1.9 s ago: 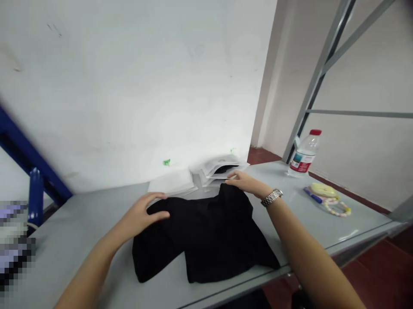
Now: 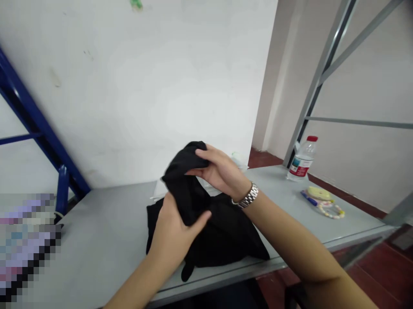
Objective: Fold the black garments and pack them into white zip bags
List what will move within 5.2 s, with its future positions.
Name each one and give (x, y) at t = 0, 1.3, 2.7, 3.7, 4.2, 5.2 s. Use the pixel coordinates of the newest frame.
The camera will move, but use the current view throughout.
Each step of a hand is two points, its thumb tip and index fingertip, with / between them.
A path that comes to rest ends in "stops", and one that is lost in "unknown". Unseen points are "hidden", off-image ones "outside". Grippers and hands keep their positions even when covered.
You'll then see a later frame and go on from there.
black garment: (190, 189) (118, 235) (191, 235) (201, 227) stops
left hand: (201, 208)/(181, 180) (126, 148)/(144, 163) (171, 215)/(165, 217) (165, 199)/(164, 196) (176, 237)/(178, 218) (185, 194)/(193, 193)
right hand: (198, 152)/(193, 154) (190, 190)/(184, 184) (222, 193)/(225, 198) (231, 198)/(233, 186) (226, 221)/(219, 209) (221, 170)/(221, 165)

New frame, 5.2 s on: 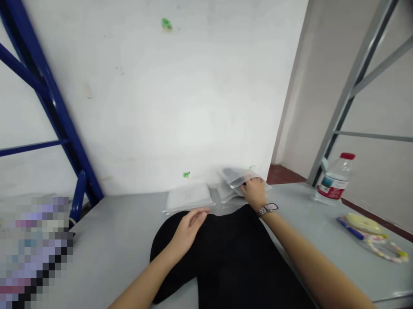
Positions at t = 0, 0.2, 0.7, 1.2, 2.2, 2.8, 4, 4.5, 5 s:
black garment: (241, 182) (225, 190) (233, 190) (241, 190) (208, 211) (203, 213) (213, 228) (222, 229) (239, 266)
white zip bag: (240, 178) (230, 190) (188, 195) (195, 194) hidden hidden hidden (185, 198) (185, 198)
left hand: (205, 213)/(211, 211) (194, 203)/(210, 204) (175, 190)/(171, 186) (183, 203)/(185, 198) (183, 195)/(193, 199) (160, 188)/(166, 191) (180, 197)/(181, 196) (203, 212)/(202, 205) (168, 209)/(173, 206)
right hand: (240, 185)/(240, 180) (233, 197)/(224, 191) unknown

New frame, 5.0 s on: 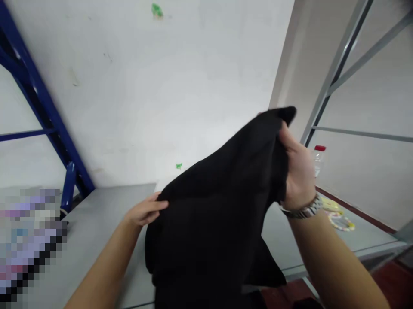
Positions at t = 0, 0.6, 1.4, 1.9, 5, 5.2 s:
black garment: hidden (208, 229) (218, 231) stops
black garment: hidden hidden (227, 179) hidden (208, 196) (204, 202)
white zip bag: (225, 176) (225, 176) (225, 176) hidden (180, 185) (180, 185)
left hand: (162, 195)/(167, 192) (164, 197)/(160, 197) (197, 247)/(194, 212) (200, 237)/(193, 211) (172, 190)/(170, 183) (177, 190)/(175, 188)
right hand: (274, 124)/(249, 124) (245, 184)/(242, 183) (226, 221)/(223, 214) unknown

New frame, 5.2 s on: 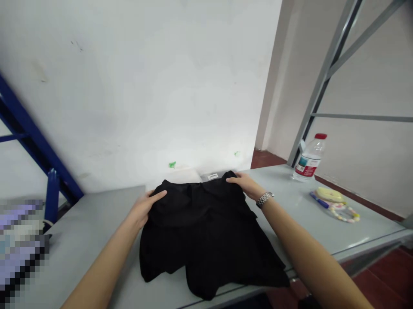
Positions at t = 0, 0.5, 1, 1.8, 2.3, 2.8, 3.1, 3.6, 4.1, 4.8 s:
black garment: (197, 204) (185, 177) (202, 241) hidden (202, 236) (206, 265) stops
black garment: hidden hidden (224, 178) (224, 178) (224, 178) (228, 177) (227, 171) (193, 203) (195, 214) (211, 180)
white zip bag: (214, 176) (214, 176) (214, 176) (214, 176) (214, 176) (222, 173) (219, 162) (180, 202) (183, 212) (167, 184)
left hand: (168, 192)/(166, 189) (131, 161)/(129, 163) (147, 243)/(144, 221) (125, 174)/(130, 179) (163, 204)/(161, 197) (195, 239)/(199, 216) (190, 214)/(194, 206) (176, 201)/(175, 220) (184, 215)/(182, 229) (149, 186)/(147, 184)
right hand: (228, 176)/(228, 177) (247, 154)/(243, 152) (241, 203)/(238, 194) (278, 152)/(275, 154) (239, 196)/(235, 186) (240, 170)/(238, 174) (236, 148)/(233, 151) (215, 202)/(210, 205) (211, 215)/(202, 210) (217, 177)/(216, 172)

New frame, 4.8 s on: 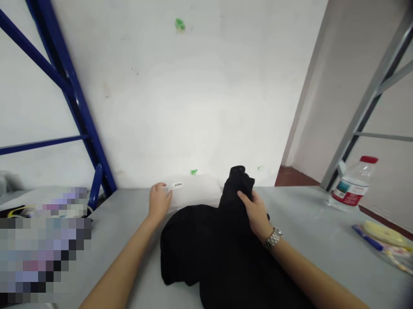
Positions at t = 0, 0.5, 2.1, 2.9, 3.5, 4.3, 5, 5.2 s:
black garment: (236, 193) (217, 215) (220, 215) (243, 234) (223, 230) (194, 234) (191, 243) (171, 241)
white zip bag: (192, 191) (209, 191) stops
left hand: (175, 190)/(172, 188) (215, 213)/(214, 207) (208, 223)/(210, 204) (202, 208)/(202, 194) (209, 198)/(206, 194) (171, 195)/(172, 177) (182, 197)/(176, 198) (162, 175)/(151, 174)
right hand: (241, 190)/(240, 185) (225, 206)/(222, 204) (246, 192)/(245, 193) (257, 184)/(256, 189) (247, 191)/(248, 185) (217, 251)/(216, 224) (220, 238)/(218, 231) (227, 216)/(227, 216)

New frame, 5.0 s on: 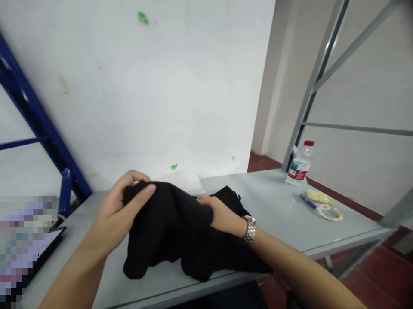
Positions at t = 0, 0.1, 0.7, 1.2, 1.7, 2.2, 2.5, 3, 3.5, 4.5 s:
black garment: (166, 223) (148, 223) (177, 221) (184, 199) (232, 209) (205, 234) (198, 234) (202, 230) stops
left hand: (154, 185)/(149, 187) (133, 167)/(123, 168) (179, 199)/(178, 176) (166, 197)/(177, 196) (210, 241)/(207, 210) (156, 229)/(152, 224) (138, 172)/(132, 173) (157, 207)/(154, 193) (159, 255)/(168, 238) (195, 230)/(195, 239)
right hand: (194, 217)/(192, 211) (198, 197)/(198, 198) (176, 184)/(174, 181) (185, 204)/(191, 155) (219, 148)/(214, 155) (263, 164)/(264, 166) (266, 152)/(261, 155) (235, 199)/(235, 183) (259, 252)/(248, 240) (245, 215)/(244, 217)

